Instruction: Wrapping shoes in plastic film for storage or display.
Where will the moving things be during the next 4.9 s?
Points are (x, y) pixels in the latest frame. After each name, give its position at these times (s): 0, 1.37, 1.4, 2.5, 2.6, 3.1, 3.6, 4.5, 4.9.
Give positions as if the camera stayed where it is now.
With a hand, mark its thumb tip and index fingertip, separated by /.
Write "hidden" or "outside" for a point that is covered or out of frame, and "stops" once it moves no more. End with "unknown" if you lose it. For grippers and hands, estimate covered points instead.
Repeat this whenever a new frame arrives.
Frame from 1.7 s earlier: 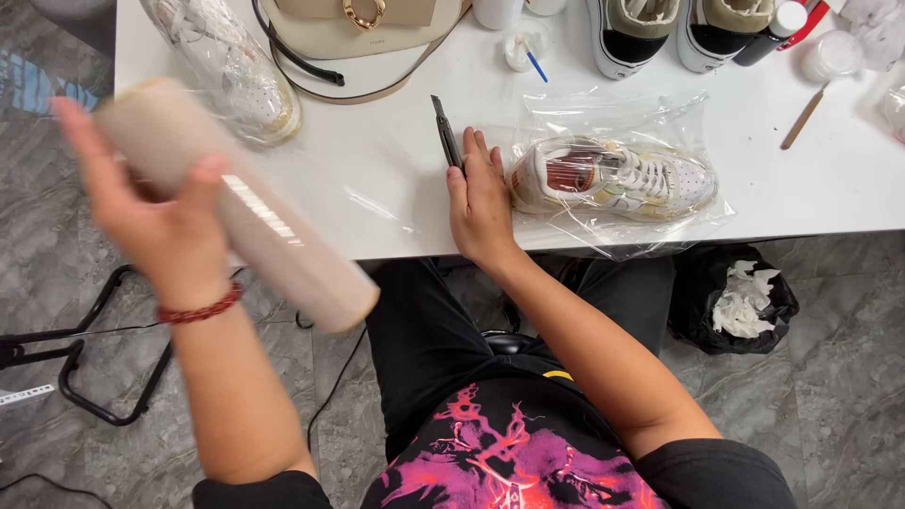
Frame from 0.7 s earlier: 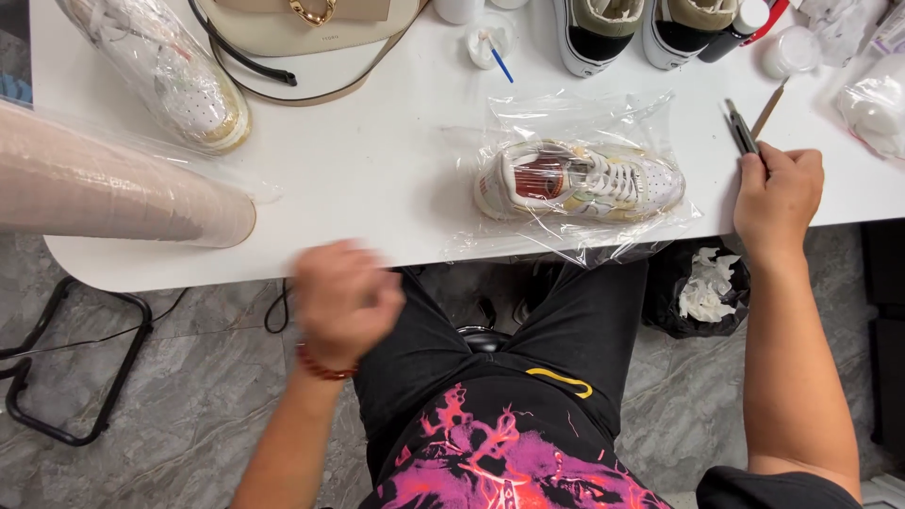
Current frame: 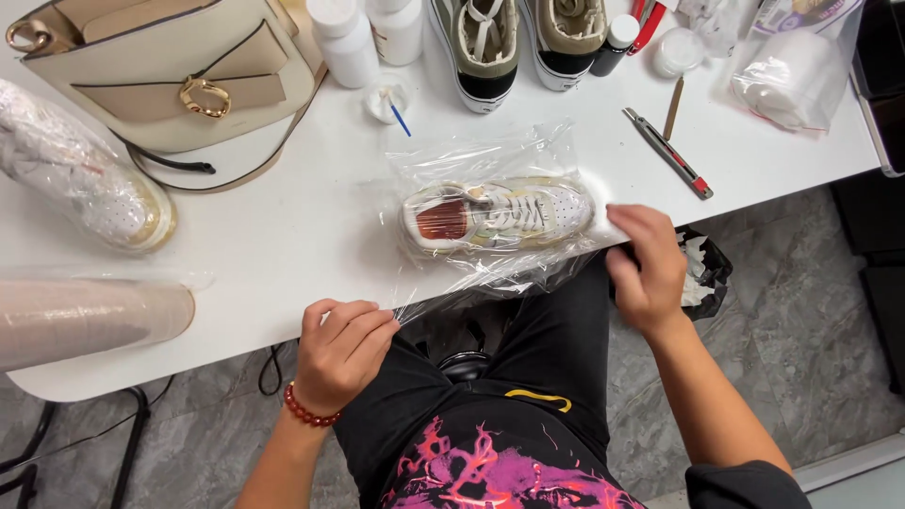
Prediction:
white and yellow sneaker in plastic film: (498, 215) (479, 224) (480, 225) (492, 222) (490, 221) (475, 223) (454, 219) (497, 231) (505, 225)
left hand: (388, 325)/(392, 324) (410, 264)/(401, 274) (412, 262)/(403, 272) (441, 246)/(418, 255) (442, 247)/(418, 258) (451, 256)/(446, 254) (452, 248)/(436, 240) (429, 280)/(401, 260) (515, 304)/(463, 252)
right hand: (617, 245)/(613, 211) (504, 282)/(519, 261) (499, 289)/(511, 262) (522, 235)/(540, 228) (515, 235)/(531, 216) (499, 240)/(500, 225) (480, 244)/(476, 236) (584, 196)/(609, 145) (533, 296)/(553, 267)

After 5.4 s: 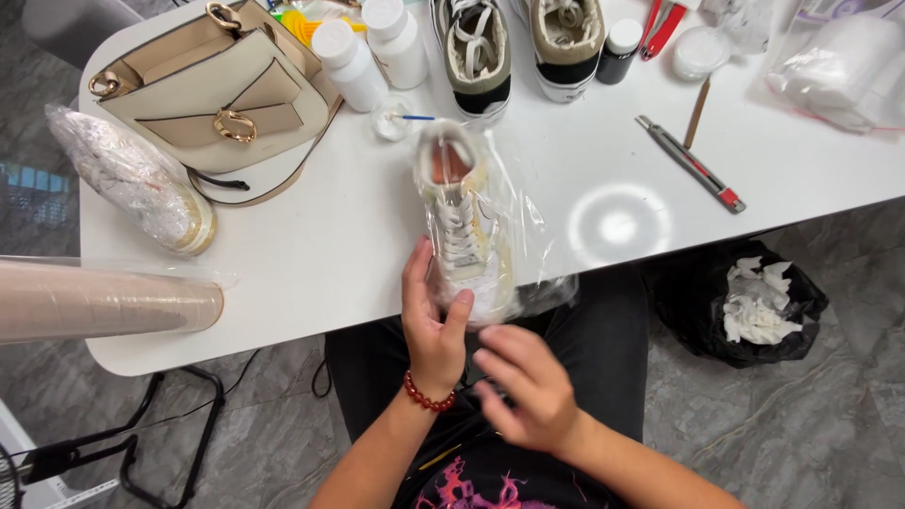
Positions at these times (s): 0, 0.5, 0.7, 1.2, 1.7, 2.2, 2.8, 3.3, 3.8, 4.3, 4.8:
white and yellow sneaker in plastic film: (464, 219) (460, 214) (460, 214) (455, 198) (441, 207) (434, 225) (434, 227) (433, 224) stops
left hand: (468, 291)/(427, 242) (446, 281)/(432, 226) (431, 280)/(439, 239) (448, 302)/(427, 280) (412, 278)/(396, 282) (384, 272)/(385, 266) (430, 273)/(431, 247) (467, 274)/(457, 268) (458, 269)/(448, 279) stops
right hand: (480, 375)/(482, 348) (521, 299)/(513, 288) (483, 288)/(479, 285) (437, 272)/(441, 266) (513, 239)/(502, 202) (514, 282)/(527, 259) (536, 262)/(523, 257) (540, 247)/(544, 243) (523, 254)/(523, 251) (530, 264)/(551, 248) (553, 245)/(551, 247)

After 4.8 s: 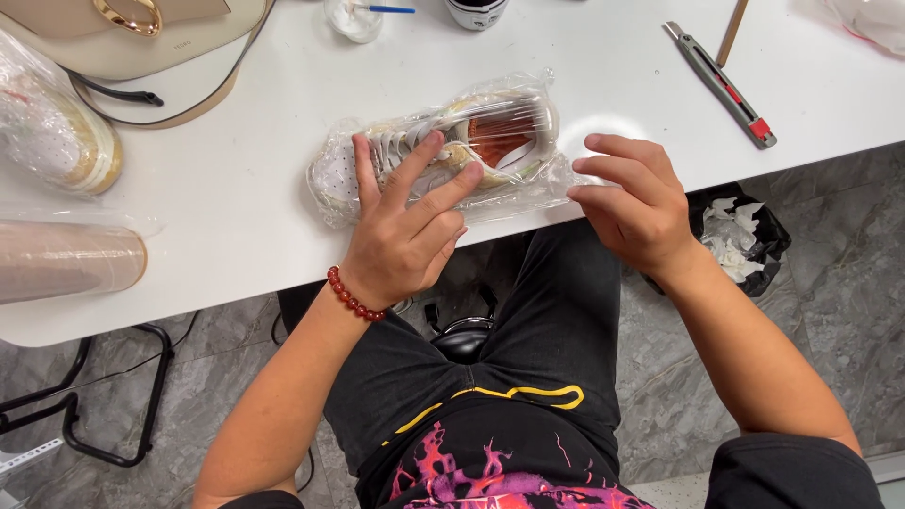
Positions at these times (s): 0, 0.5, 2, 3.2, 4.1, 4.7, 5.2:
white and yellow sneaker in plastic film: (436, 150) (432, 128) (453, 152) (443, 164) (440, 185) (467, 186) (456, 190)
left hand: (464, 220)/(448, 232) (448, 157)/(437, 162) (468, 188)/(462, 91) (481, 229)/(489, 146) (538, 278)/(537, 249) (534, 263)/(534, 227) (528, 278)/(508, 226)
right hand: (577, 185)/(578, 188) (569, 152)/(580, 144) (519, 185)/(546, 103) (550, 218)/(557, 202) (534, 266)/(528, 227) (521, 294)/(537, 248) (503, 295)/(525, 202)

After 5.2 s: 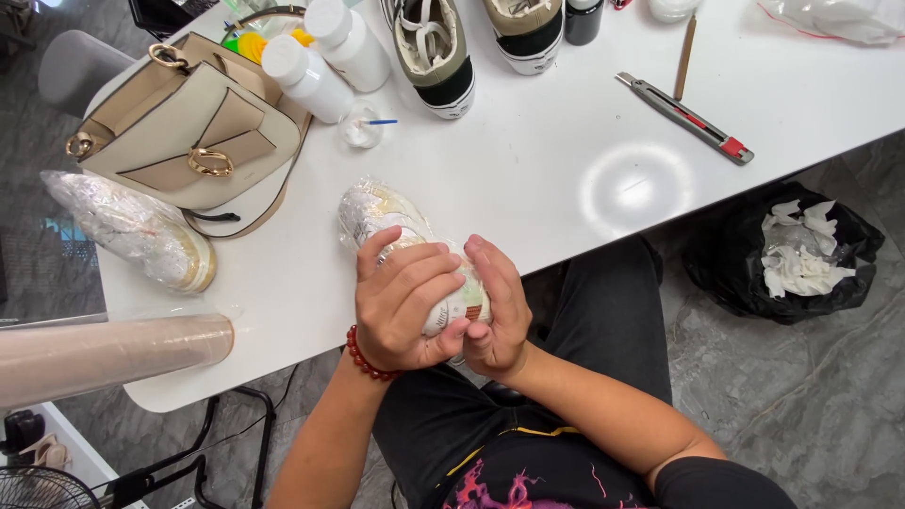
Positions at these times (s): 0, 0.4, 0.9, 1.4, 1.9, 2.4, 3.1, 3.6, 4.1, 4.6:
white and yellow sneaker in plastic film: (413, 254) (411, 252) (406, 251) (395, 310) (389, 274) (419, 260) (442, 274) (418, 269) (419, 281) (413, 296)
left hand: (471, 315)/(456, 276) (489, 300)/(483, 256) (286, 228)/(306, 206) (266, 331)/(317, 260) (300, 279)/(314, 245) (347, 271)/(351, 274) (342, 277)/(340, 273) (335, 304)/(335, 279) (388, 324)/(367, 279) (395, 299)/(375, 268)
right hand: (466, 332)/(479, 254) (493, 324)/(484, 250) (447, 298)/(484, 238) (496, 325)/(496, 266) (466, 252)/(459, 223) (485, 250)/(493, 231) (546, 267)/(550, 246) (504, 253)/(512, 225) (481, 256)/(485, 223) (443, 253)/(446, 251)

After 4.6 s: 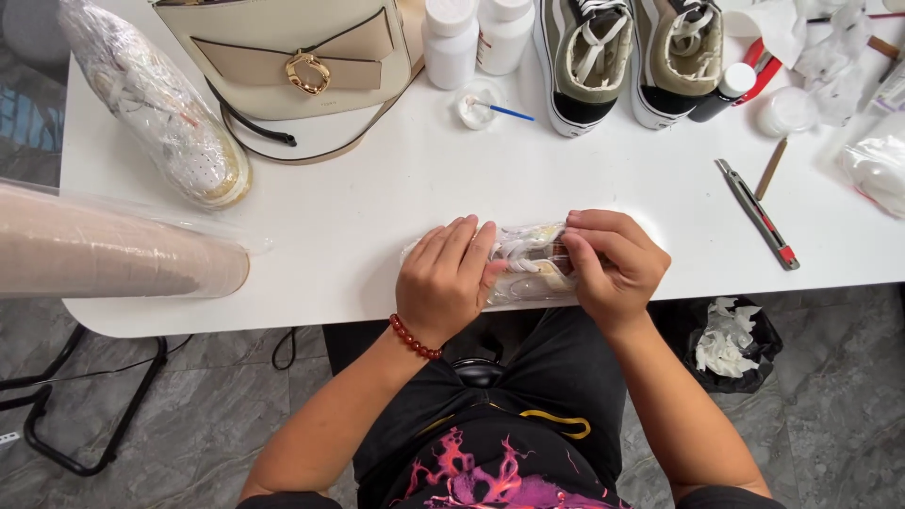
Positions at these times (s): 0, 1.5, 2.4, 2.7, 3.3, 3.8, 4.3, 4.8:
roll of plastic film: (113, 252) (113, 252) (350, 348) (384, 365) (378, 366) (368, 326) (348, 299) (327, 273)
white and yellow sneaker in plastic film: (526, 263) (561, 240) (633, 228) stops
left hand: (509, 260)/(489, 223) (229, 357)/(145, 355) (360, 413)/(368, 314) (387, 426)/(403, 313) (374, 410)/(401, 311) (378, 341)/(364, 273) (291, 292)/(366, 252) (315, 240)/(315, 213)
right hand: (569, 231)/(569, 229) (577, 232)/(597, 214) (444, 322)/(405, 299) (441, 305)/(412, 283) (442, 291)/(414, 314) (466, 244)/(455, 257) (474, 179)/(481, 192) (438, 176)/(451, 181)

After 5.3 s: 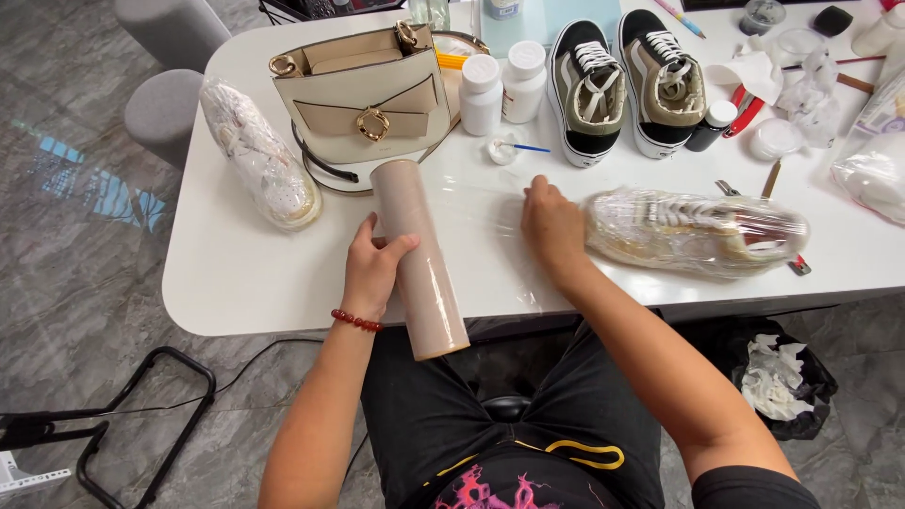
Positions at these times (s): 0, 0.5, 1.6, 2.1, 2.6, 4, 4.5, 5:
roll of plastic film: (420, 259) (423, 261) (329, 280) (345, 268) (345, 268) (325, 270) (327, 281) (323, 280)
white and yellow sneaker in plastic film: (693, 232) (720, 233) (737, 236) (736, 232) (722, 233) (463, 235) (475, 236) (472, 230)
left hand: (411, 238)/(377, 214) (443, 273)/(461, 266) (349, 299)/(363, 271) (487, 297)/(491, 258) (577, 333)/(597, 270) (366, 299)/(332, 242) (354, 305)/(301, 246) (346, 302)/(288, 247)
right hand: (526, 193)/(537, 197) (536, 196)/(548, 200) (584, 208)/(583, 200) (576, 205)/(572, 193) (750, 280)/(786, 183) (491, 235)/(475, 221) (504, 234)/(500, 206) (462, 275)/(438, 229)

